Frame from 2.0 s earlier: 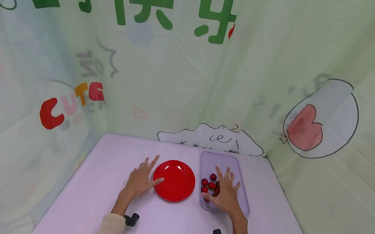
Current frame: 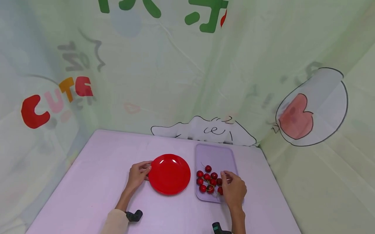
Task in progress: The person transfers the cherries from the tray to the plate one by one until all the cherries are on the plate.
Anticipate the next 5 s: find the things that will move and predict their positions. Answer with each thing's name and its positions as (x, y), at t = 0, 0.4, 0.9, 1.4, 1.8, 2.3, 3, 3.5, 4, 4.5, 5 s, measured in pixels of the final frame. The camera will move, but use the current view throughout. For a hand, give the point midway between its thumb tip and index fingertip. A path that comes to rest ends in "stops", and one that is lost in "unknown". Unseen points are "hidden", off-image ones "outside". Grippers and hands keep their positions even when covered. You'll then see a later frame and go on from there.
right hand: (232, 171) (230, 175) (227, 179) (225, 182) (225, 184) (223, 185) (221, 184) (220, 185) (220, 183) stops

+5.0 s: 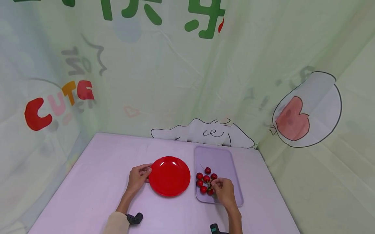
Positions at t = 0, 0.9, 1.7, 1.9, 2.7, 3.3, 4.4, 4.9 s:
pair of red cherries joined at the stems: (205, 185) (206, 182) (206, 181) (206, 181) (204, 181) (202, 181) (196, 181) (195, 181)
right hand: (221, 183) (223, 182) (222, 180) (222, 180) (221, 179) (217, 179) (213, 180) (211, 180)

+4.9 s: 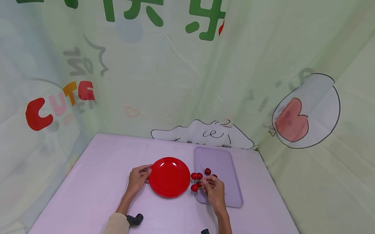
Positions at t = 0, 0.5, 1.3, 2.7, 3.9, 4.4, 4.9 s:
pair of red cherries joined at the stems: (195, 182) (193, 182) (191, 182) (182, 183) (171, 182) (168, 181) (164, 182)
right hand: (211, 181) (209, 180) (207, 180) (198, 179) (187, 177) (184, 176) (181, 177)

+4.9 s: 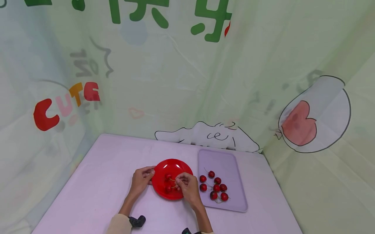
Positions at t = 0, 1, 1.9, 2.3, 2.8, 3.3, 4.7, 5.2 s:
right hand: (185, 179) (180, 179) (179, 181) (179, 182) (179, 183) (180, 183) (188, 176) (193, 176)

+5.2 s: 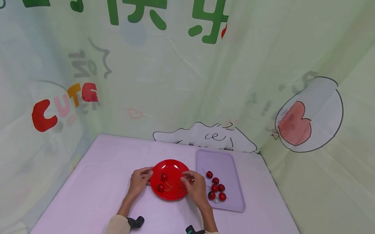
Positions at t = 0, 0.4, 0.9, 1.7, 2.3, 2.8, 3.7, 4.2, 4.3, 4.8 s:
right hand: (191, 176) (198, 175) (208, 175) (215, 176) (217, 181) (214, 186) stops

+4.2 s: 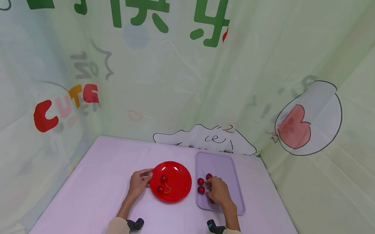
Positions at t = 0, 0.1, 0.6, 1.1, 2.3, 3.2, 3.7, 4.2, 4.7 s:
pair of red cherries joined at the stems: (201, 186) (201, 186) (201, 186) (202, 181) (204, 178) (206, 175) (204, 175) (200, 175) (197, 175)
right hand: (214, 188) (214, 188) (214, 187) (214, 182) (220, 177) (222, 176) (219, 176) (216, 176) (212, 176)

